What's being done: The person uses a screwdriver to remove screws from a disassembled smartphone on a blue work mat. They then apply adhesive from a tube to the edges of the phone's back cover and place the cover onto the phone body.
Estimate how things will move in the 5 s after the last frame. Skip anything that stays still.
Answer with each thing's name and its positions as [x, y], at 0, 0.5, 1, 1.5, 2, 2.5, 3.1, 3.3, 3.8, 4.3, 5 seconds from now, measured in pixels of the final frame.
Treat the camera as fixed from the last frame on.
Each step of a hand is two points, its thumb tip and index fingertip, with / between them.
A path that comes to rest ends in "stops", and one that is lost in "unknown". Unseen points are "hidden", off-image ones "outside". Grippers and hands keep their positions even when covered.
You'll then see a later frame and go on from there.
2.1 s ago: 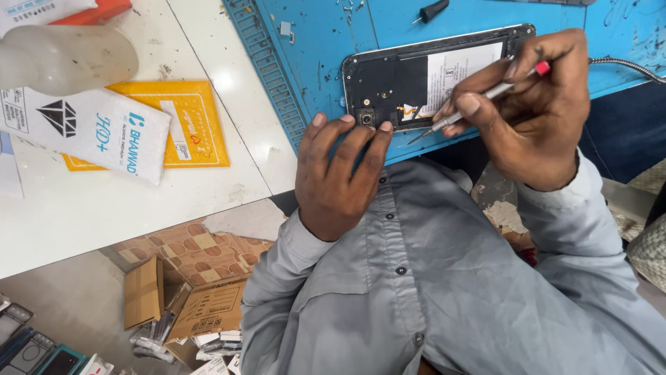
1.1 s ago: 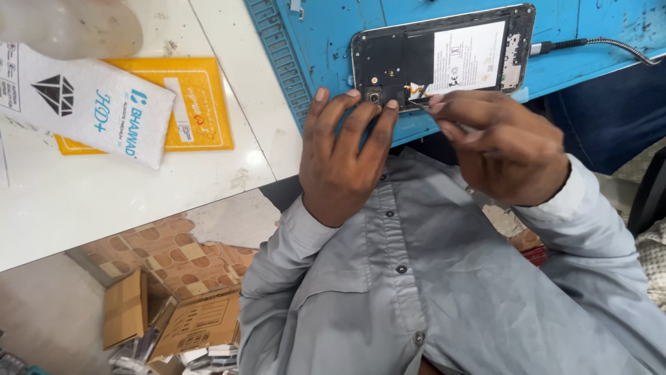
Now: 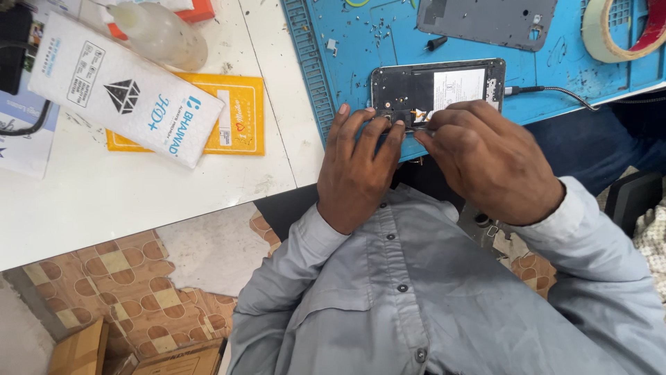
silver screwdriver with red cap: [418, 129] [414, 130] [436, 130] [436, 130] [452, 125] [470, 119] [466, 118] [471, 119] [472, 122] [465, 132] [459, 133]
left hand: [399, 142]/[399, 121] [399, 140]/[398, 123] [398, 139]/[396, 121] [398, 142]/[396, 121] [399, 143]/[398, 125] [397, 144]/[398, 126] [396, 144]/[398, 125] [395, 146]/[398, 125] [375, 148]/[370, 140] [355, 137]/[351, 120] [377, 147]/[379, 128]
right hand: [421, 139]/[443, 130] [422, 143]/[437, 130] [433, 149]/[457, 112] [431, 135]/[456, 111] [450, 143]/[467, 117] [460, 123]/[497, 102] [456, 123]/[493, 98] [460, 123]/[498, 100] [457, 126]/[498, 106] [450, 136]/[483, 125] [439, 136]/[475, 122]

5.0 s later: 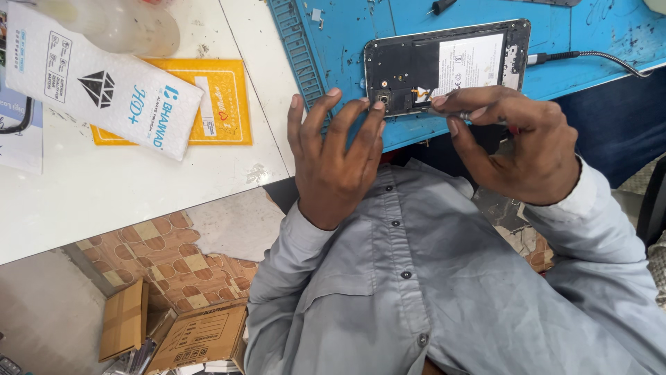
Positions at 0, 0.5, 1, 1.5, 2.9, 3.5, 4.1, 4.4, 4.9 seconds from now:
silver screwdriver with red cap: [466, 116] [429, 117] [440, 108] [453, 99] [440, 103] [521, 17] outside outside outside
phone back cover, white outside and dark gray inside: [549, 2] [549, 2] [549, 2] [549, 2] [549, 2] [549, 2] [549, 2] [549, 2] outside
left hand: [379, 127]/[379, 107] [354, 124]/[353, 102] [338, 128]/[318, 105] [344, 127]/[329, 105] [347, 124]/[332, 101] [345, 122]/[330, 96] [357, 133]/[349, 110] [327, 134]/[314, 111] [325, 126]/[312, 105]
right hand: [445, 117]/[484, 104] [431, 137]/[448, 120] [440, 126]/[443, 118] [432, 94]/[479, 76] [433, 126]/[451, 110] [437, 125]/[451, 104] outside outside [504, 7]/outside

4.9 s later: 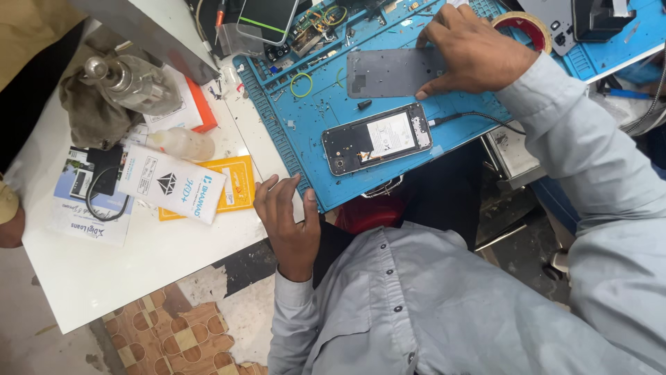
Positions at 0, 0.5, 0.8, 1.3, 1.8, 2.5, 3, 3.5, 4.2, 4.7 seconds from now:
phone back cover, white outside and dark gray inside: [399, 73] [384, 65] [370, 59] [364, 88] [377, 188] [362, 171] [489, 225] [410, 148] [415, 336] [442, 279]
left hand: [310, 191]/[298, 178] [304, 197]/[288, 183] [304, 195]/[288, 182] [299, 196]/[282, 179] [376, 205]/[371, 191] [385, 203]/[373, 172] [420, 225]/[405, 196] [409, 252]/[399, 205] [357, 235]/[423, 227] [431, 269]/[420, 238]
right hand: [413, 100]/[415, 35] [407, 46]/[409, 37] [416, 49]/[417, 41] [421, 72]/[420, 67] [416, 142]/[421, 140] [387, 230]/[378, 166] [552, 201]/[486, 167] [466, 143]/[411, 148] [428, 268]/[388, 272] [424, 274]/[407, 263]

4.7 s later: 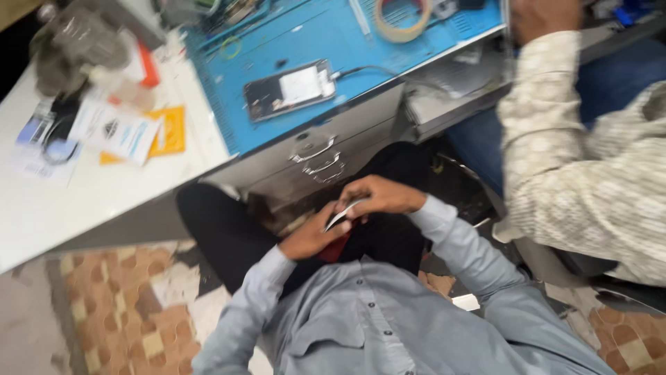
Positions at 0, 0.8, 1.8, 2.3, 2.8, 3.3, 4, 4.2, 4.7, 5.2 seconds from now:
phone back cover, white outside and dark gray inside: [343, 214] [343, 181] hidden hidden hidden [279, 196] [232, 213] [226, 217] [207, 179] [276, 200]
white adhesive tube: hidden hidden hidden hidden hidden hidden [504, 84] [475, 123] [373, 176] [337, 192]
left hand: [355, 226]/[354, 205] [361, 184]/[360, 174] [320, 161]/[300, 137] unknown
right hand: [334, 216]/[324, 212] [468, 89]/[451, 100] outside outside outside outside [552, 11]/outside [509, 121]/[503, 96] [382, 169]/[374, 155] [346, 186]/[339, 180]

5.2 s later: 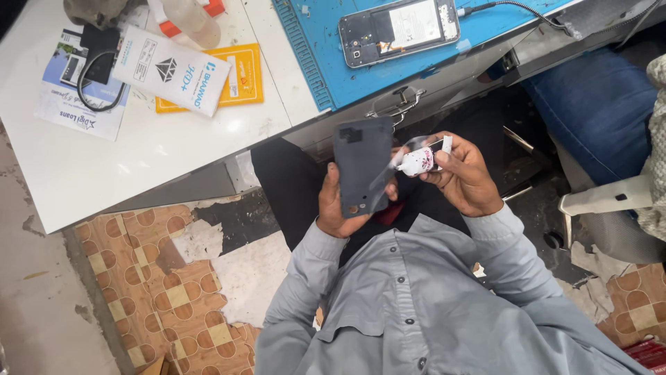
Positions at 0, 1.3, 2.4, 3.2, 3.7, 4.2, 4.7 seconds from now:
phone back cover, white outside and dark gray inside: [364, 166] [269, 154] [259, 144] [261, 148] stops
white adhesive tube: [425, 157] [438, 136] [385, 220] [391, 219] [395, 214] [394, 205] [400, 193]
left hand: [326, 164]/[388, 150] [236, 164]/[288, 128] [210, 196]/[271, 101] [217, 208]/[274, 107] stops
right hand: [439, 152]/[427, 144] [449, 133]/[439, 125] [386, 228]/[386, 200] [389, 224]/[390, 201] [393, 217]/[398, 200] [395, 208]/[399, 190] [398, 197]/[405, 183]

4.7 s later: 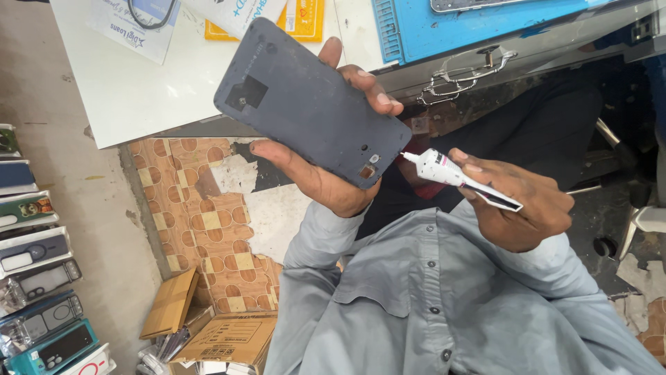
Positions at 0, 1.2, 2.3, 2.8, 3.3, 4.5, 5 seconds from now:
phone back cover, white outside and dark gray inside: [311, 103] [439, 141] [425, 62] stops
white adhesive tube: [458, 177] [485, 139] [455, 180] [456, 176] [455, 177] [464, 178] [473, 174]
left hand: [253, 157]/[332, 56] [392, 106]/[468, 115] [397, 114]/[390, 97] [398, 115]/[391, 96] stops
right hand: [453, 180]/[468, 167] [512, 137]/[501, 124] [451, 183]/[468, 170] [452, 178]/[468, 166] [453, 179]/[468, 167] [461, 180]/[475, 170] [468, 178]/[484, 166]

